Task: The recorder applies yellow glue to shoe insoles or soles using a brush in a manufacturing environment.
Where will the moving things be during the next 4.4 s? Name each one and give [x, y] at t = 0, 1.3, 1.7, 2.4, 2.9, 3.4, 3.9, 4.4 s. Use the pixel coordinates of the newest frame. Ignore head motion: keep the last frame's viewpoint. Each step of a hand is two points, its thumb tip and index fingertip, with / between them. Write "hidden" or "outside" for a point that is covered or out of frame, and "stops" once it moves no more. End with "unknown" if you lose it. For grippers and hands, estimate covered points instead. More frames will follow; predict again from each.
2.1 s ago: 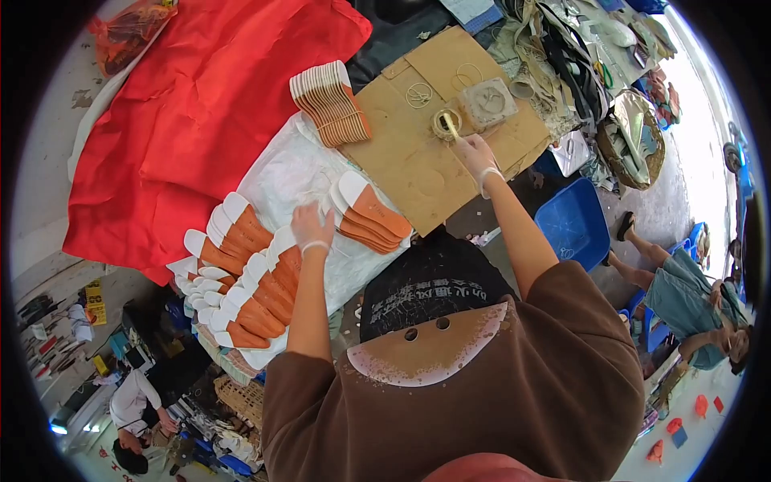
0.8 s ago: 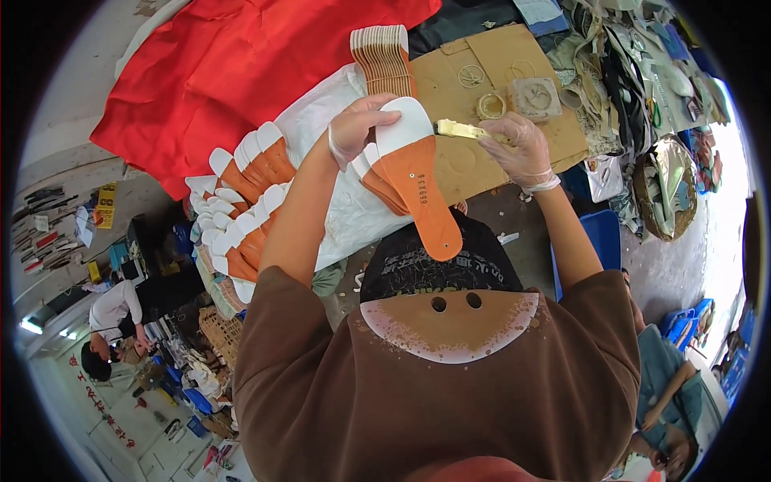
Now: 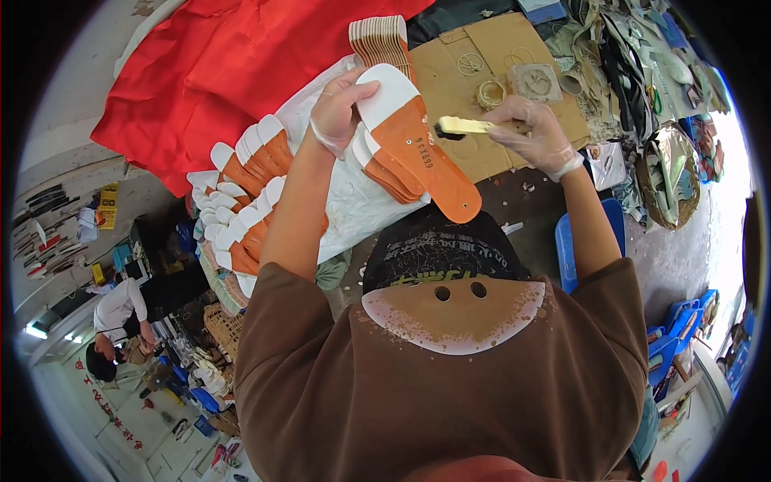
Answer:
cream-handled glue brush with black bristles: [470, 127] [487, 121] [486, 104] [459, 110] [510, 136] [478, 127] [442, 153] [449, 91]
orange and white insole with cream underside: [413, 142] [405, 86] [415, 101] [417, 153] [415, 106] [450, 117] [417, 102] [427, 113]
left hand: [373, 83]/[386, 73] [401, 142]/[372, 120] [406, 101]/[403, 97] [377, 86]/[394, 86] [340, 89]/[358, 76] [419, 146]/[417, 144] [397, 129]/[395, 126] [422, 121]/[427, 97]
right hand: [495, 134]/[494, 125] [497, 145]/[491, 150] [502, 114]/[492, 123] [477, 126]/[480, 119] [527, 151]/[531, 148] [485, 148]/[492, 146] [463, 165]/[464, 165] [444, 120]/[459, 103]

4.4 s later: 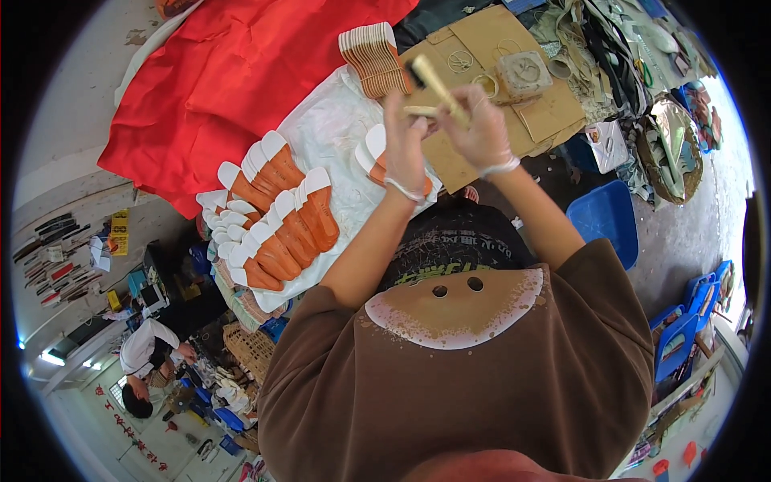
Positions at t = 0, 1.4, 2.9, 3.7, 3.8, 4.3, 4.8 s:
cream-handled glue brush with black bristles: [440, 89] [489, 98] [489, 76] [480, 143] [483, 152] [459, 152] [502, 103]
orange and white insole with cream underside: [420, 112] [423, 160] [417, 115] [404, 147] [402, 155] [383, 183] [334, 206]
left hand: [416, 121]/[419, 97] [416, 155]/[420, 154] [386, 140]/[384, 140] [345, 146]/[357, 137] [346, 149]/[355, 140] [359, 163]/[357, 156] [340, 207]/[336, 212]
right hand: [438, 118]/[451, 99] [500, 113]/[513, 111] [504, 92]/[512, 98] [504, 147]/[513, 154] [510, 152]/[515, 158] [484, 154]/[487, 151] [519, 110]/[516, 123]

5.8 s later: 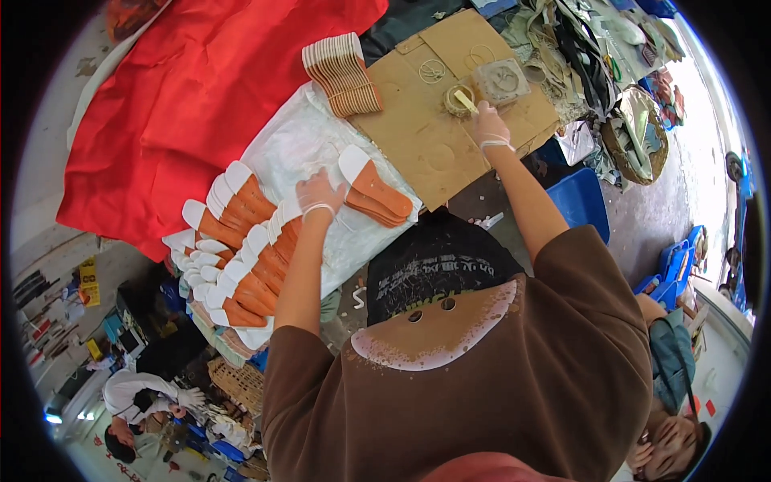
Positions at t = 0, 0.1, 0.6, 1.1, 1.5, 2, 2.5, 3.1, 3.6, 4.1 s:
cream-handled glue brush with black bristles: [467, 104] [467, 105] [464, 120] [468, 126] [442, 138] [445, 183] [469, 101] [448, 152] [458, 126] [449, 128]
orange and white insole with cream underside: [375, 186] [375, 186] [379, 182] [387, 184] [397, 190] [384, 186] [376, 137] [373, 135] [365, 123] [379, 142]
left hand: [344, 182]/[322, 173] [360, 170]/[337, 161] [361, 170]/[342, 162] [368, 162]/[354, 159] [359, 129]/[364, 120] [335, 126]/[344, 110] [334, 173]/[311, 129] [382, 182]/[355, 177] [381, 152]/[365, 135] [363, 120]/[362, 119]
right hand: [474, 115]/[482, 112] [471, 118]/[479, 115] [476, 129]/[477, 135] [477, 125]/[471, 135] [461, 143]/[460, 134] [467, 178]/[462, 172] [486, 116]/[487, 107] [463, 166]/[458, 166] [474, 134]/[463, 133] [468, 135]/[458, 136]

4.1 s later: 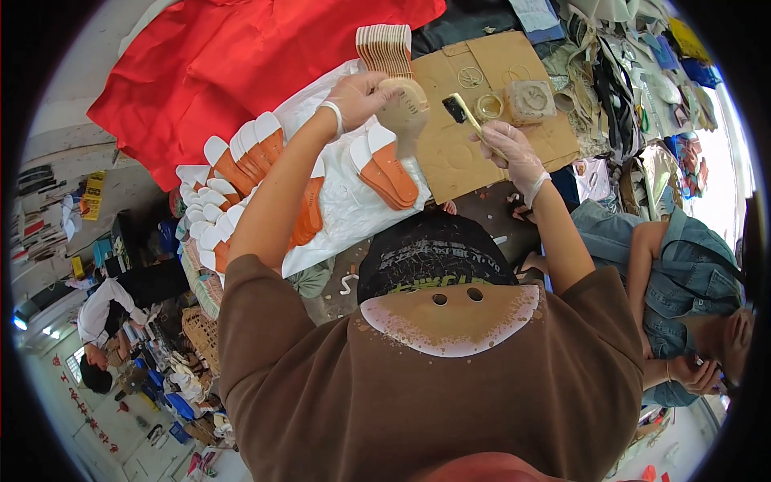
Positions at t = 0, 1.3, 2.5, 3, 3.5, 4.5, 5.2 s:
cream-handled glue brush with black bristles: [471, 119] [487, 118] [455, 115] [460, 63] [454, 74] [451, 142] [422, 128]
orange and white insole with cream underside: [405, 114] [400, 94] [398, 114] [428, 117] [425, 140] [406, 155] [385, 131]
left hand: [396, 93]/[395, 94] [350, 92]/[358, 82] [395, 132]/[383, 128] [418, 127]/[395, 112] [427, 148]/[426, 148] [404, 157]/[409, 157] [369, 150]/[368, 152]
right hand: [486, 129]/[478, 129] [500, 134]/[502, 135] [451, 148]/[455, 136] [447, 95]/[460, 81] [467, 92]/[476, 85] [473, 137]/[481, 133] [438, 138]/[451, 140]

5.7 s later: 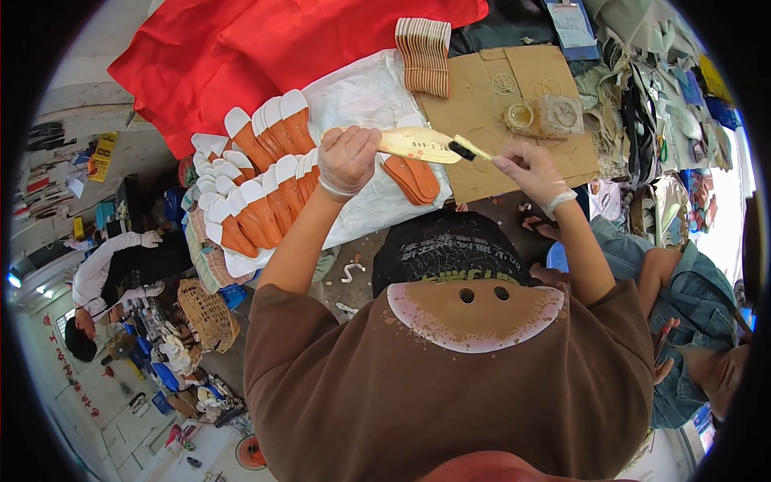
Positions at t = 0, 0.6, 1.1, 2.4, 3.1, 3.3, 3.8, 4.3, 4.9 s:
cream-handled glue brush with black bristles: [476, 151] [503, 142] [519, 123] [530, 124] [516, 145] [500, 135] [478, 151] [529, 141] [510, 129]
orange and white insole with cream underside: [407, 143] [364, 135] [332, 174] [345, 169] stops
orange and white insole with cream underside: [423, 178] [423, 178] [423, 178] [423, 178] [427, 157] [439, 153] [436, 171] [427, 116] [464, 128]
left hand: [371, 145]/[377, 134] [365, 146]/[365, 140] [345, 180]/[337, 184] [417, 138]/[404, 121] [419, 125]/[415, 119] [424, 105]/[425, 102] [431, 98]/[439, 98] [370, 92]/[373, 80] [443, 160]/[427, 161]
right hand: [496, 161]/[508, 165] [518, 148]/[521, 152] [531, 136]/[529, 144] [529, 134]/[530, 142] [525, 148]/[515, 155] [512, 148]/[506, 153] [497, 160]/[501, 151] [537, 157]/[539, 157] [517, 151]/[523, 147]

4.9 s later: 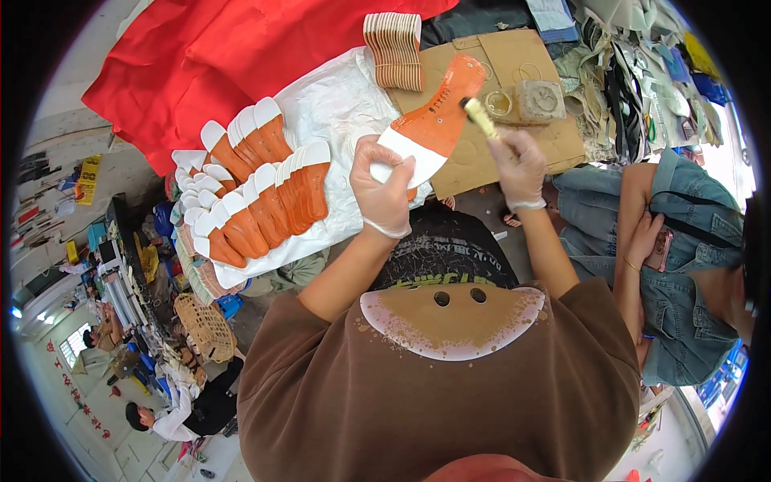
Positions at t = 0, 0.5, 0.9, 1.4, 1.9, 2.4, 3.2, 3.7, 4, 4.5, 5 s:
cream-handled glue brush with black bristles: [483, 120] [481, 124] [471, 112] [456, 105] [472, 164] [467, 122] [440, 101] [485, 54] [449, 111] [467, 112] [494, 86]
orange and white insole with cream underside: [431, 125] [402, 86] [412, 118] [418, 162] [396, 130] [427, 117] [426, 118] [440, 127] [433, 138] [421, 140] [414, 148]
left hand: [410, 161]/[393, 165] [410, 151]/[385, 120] [400, 92]/[401, 87] [397, 95]/[415, 94] [347, 88]/[361, 82] [411, 130]/[403, 126] [423, 124]/[418, 110] [435, 141]/[436, 135] [431, 145]/[433, 141] [417, 146]/[419, 142] [407, 154]/[409, 154]
right hand: [492, 142]/[498, 138] [492, 141]/[483, 149] [487, 127]/[478, 131] [468, 123]/[472, 121] [490, 170]/[491, 166] [478, 140]/[482, 143] [439, 126]/[451, 109] [473, 81]/[486, 73] [470, 115]/[479, 106] [492, 113]/[502, 110] [502, 101]/[511, 103]

